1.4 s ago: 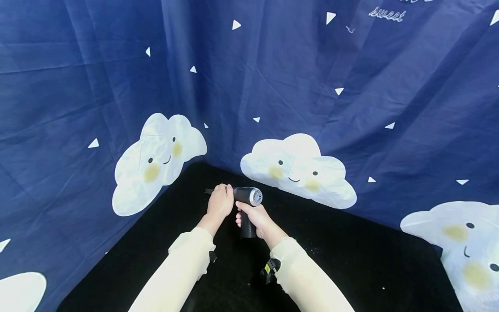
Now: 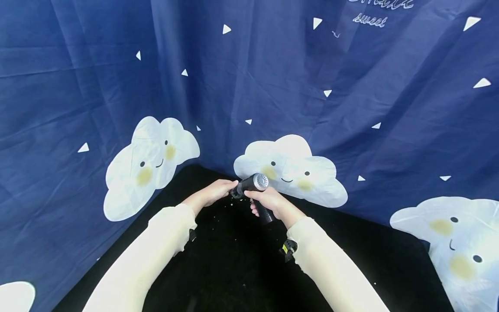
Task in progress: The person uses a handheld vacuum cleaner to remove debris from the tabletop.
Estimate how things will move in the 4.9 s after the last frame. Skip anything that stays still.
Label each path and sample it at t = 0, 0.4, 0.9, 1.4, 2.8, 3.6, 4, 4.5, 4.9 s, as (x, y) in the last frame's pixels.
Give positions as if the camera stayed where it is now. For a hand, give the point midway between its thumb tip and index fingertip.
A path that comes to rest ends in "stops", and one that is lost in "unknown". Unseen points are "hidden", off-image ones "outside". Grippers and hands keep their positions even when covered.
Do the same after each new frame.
right hand: (246, 198) (248, 194) (245, 193) (243, 190) (241, 192) (252, 194) (251, 193) (253, 193) (257, 196)

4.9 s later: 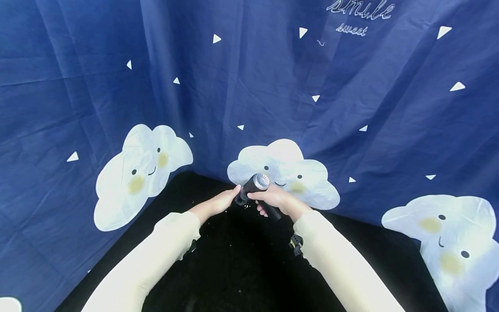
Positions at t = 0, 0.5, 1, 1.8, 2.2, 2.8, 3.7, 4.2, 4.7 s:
black handheld vacuum cleaner: (249, 188) (251, 188) (244, 188) (246, 186) (246, 185) (249, 184) (256, 186) (256, 186) (260, 187)
left hand: (240, 191) (240, 191) (234, 188) (238, 186) (238, 184) (244, 183) (249, 185) (248, 185) (253, 187)
right hand: (250, 199) (251, 199) (242, 199) (245, 196) (245, 196) (248, 195) (256, 194) (256, 195) (262, 196)

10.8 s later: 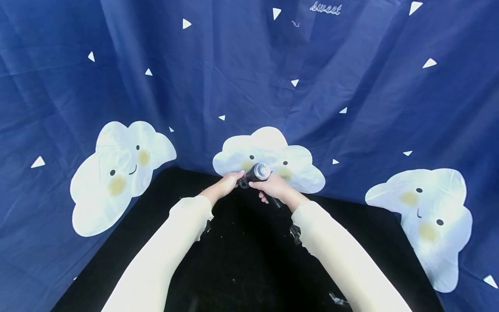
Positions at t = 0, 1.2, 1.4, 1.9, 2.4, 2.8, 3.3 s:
black handheld vacuum cleaner: (250, 177) (280, 196) (284, 198) (287, 205) (288, 212) (285, 216) (283, 219)
left hand: (244, 174) (265, 192) (267, 196) (273, 202) (276, 214) (274, 217) (272, 220)
right hand: (250, 184) (282, 210) (286, 212) (293, 218) (294, 222) (296, 227) (296, 231)

